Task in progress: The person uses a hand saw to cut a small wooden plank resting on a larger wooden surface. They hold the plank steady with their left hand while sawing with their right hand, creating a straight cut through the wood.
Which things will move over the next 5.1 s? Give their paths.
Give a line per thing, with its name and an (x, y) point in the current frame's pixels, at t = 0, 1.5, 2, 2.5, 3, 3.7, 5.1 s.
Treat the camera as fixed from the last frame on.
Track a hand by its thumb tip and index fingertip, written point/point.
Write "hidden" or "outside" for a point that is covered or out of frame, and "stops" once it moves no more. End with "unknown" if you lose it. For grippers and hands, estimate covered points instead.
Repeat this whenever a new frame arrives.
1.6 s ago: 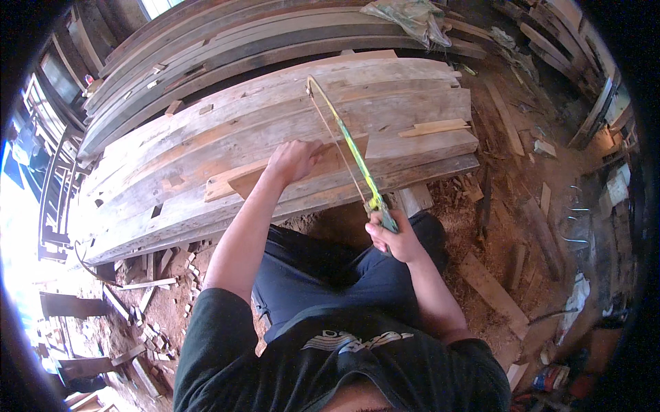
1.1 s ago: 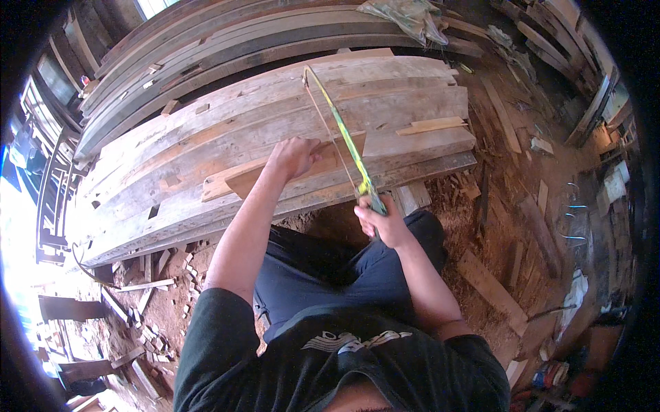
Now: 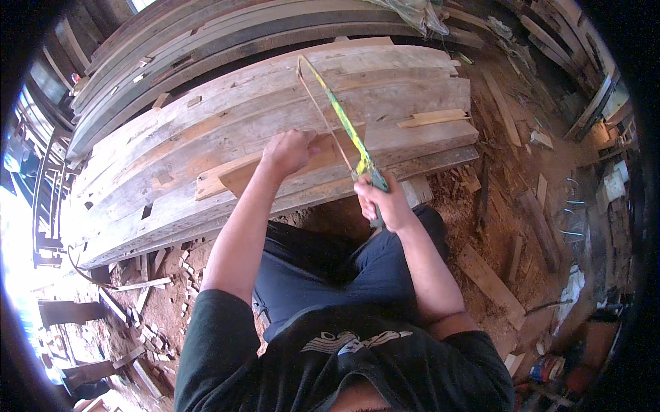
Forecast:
yellow-green hacksaw: (343, 121) (336, 125) (337, 122) (335, 122) (330, 104) (339, 129) (335, 113)
right hand: (354, 188)/(361, 191) (337, 196)/(349, 201) (336, 192)/(349, 197) (334, 184)/(347, 195) (332, 143)/(346, 156) (345, 196)/(357, 203) (338, 163)/(349, 173)

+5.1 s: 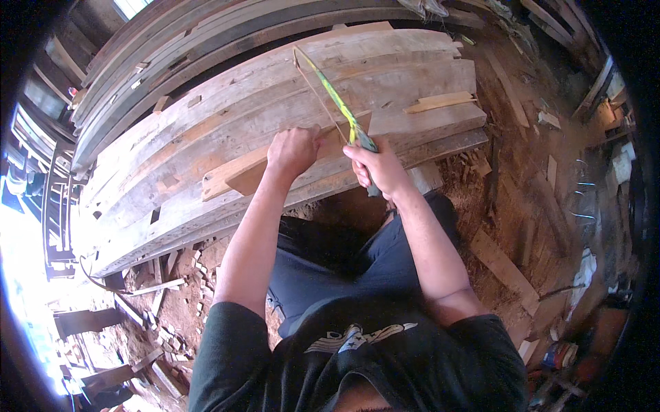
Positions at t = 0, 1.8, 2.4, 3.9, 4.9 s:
yellow-green hacksaw: (337, 103) (349, 132) (342, 113) (348, 130) (344, 135)
left hand: (321, 142)/(313, 138) (323, 139)/(314, 136) (326, 147)/(314, 144) (322, 134)/(311, 127) (258, 292)/(252, 292)
right hand: (344, 154)/(356, 164) (364, 206)/(377, 209) (351, 180)/(361, 192) (358, 208)/(371, 220) (354, 208)/(367, 219)

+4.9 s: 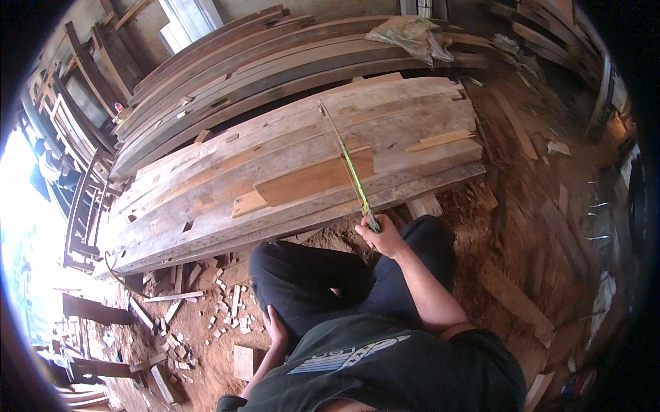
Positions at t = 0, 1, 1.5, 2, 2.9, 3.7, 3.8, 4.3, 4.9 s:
left hand: (269, 305)/(264, 307) (298, 288)/(272, 272) (325, 273)/(331, 253) (423, 255)/(506, 266) unknown
right hand: (355, 227)/(367, 238) (363, 230)/(374, 239) (365, 239)/(375, 245) (367, 232)/(377, 239) (362, 231)/(375, 239) (362, 233)/(371, 239) (360, 233)/(372, 240) stops

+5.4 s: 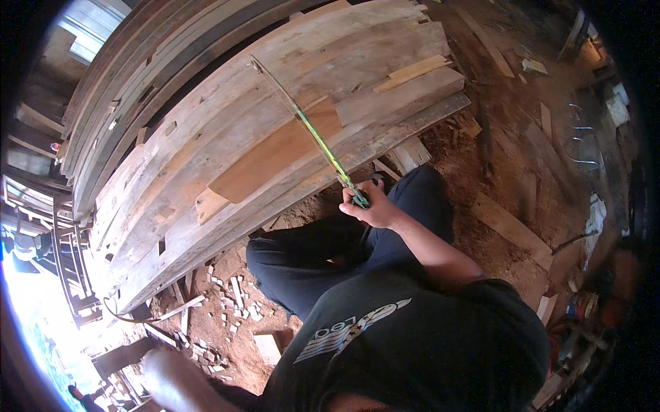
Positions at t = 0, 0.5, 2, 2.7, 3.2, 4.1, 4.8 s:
yellow-green hacksaw: (313, 133) (312, 132) (313, 134) (310, 127) (311, 134) (305, 113) (332, 142)
right hand: (339, 208)/(352, 208) (337, 209)/(351, 209) (336, 201)/(349, 204) (337, 204)/(350, 206) (336, 208)/(349, 210) (325, 171)/(338, 174) (365, 229)/(380, 236)

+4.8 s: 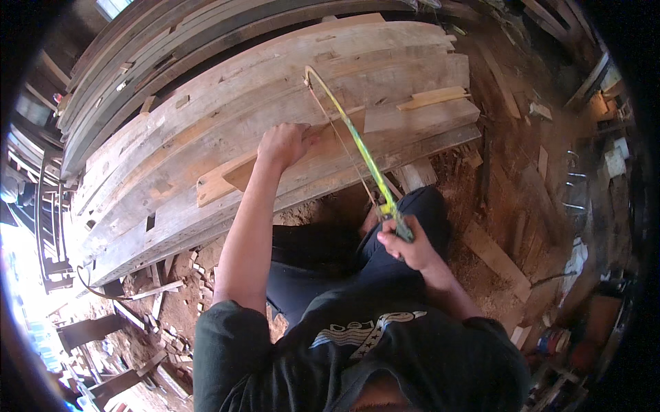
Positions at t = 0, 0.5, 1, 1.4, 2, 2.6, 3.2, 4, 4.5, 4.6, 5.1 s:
yellow-green hacksaw: (360, 147) (344, 127) (340, 119) (344, 129) (352, 132) (347, 120) (340, 114) (336, 125) (334, 126) (334, 127) (342, 124)
right hand: (377, 236)/(389, 246) (359, 202)/(373, 211) (358, 189)/(370, 196) (363, 201)/(374, 210) (378, 206)/(378, 204) (375, 176)/(379, 185) (364, 164)/(370, 176) (357, 177)/(366, 191) (361, 184)/(375, 195) (359, 184)/(373, 195) (360, 180)/(369, 194)

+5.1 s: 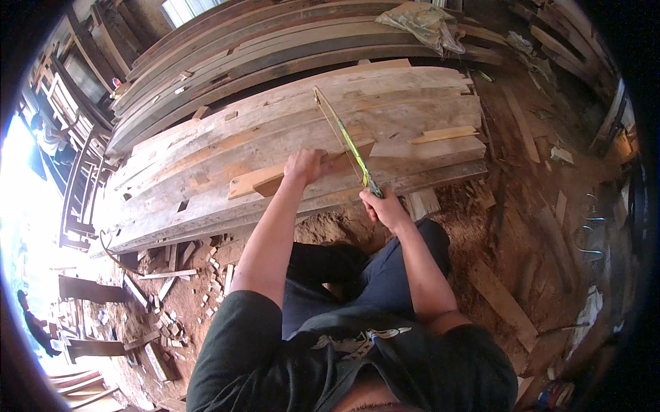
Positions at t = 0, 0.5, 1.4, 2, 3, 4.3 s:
yellow-green hacksaw: (350, 144) (353, 150) (348, 141) (347, 134) (364, 164) (347, 142)
right hand: (360, 192)/(367, 205) (361, 201)/(369, 213) (360, 197)/(366, 207) (355, 183)/(361, 191) (384, 228)/(394, 237) (355, 194)/(362, 203)

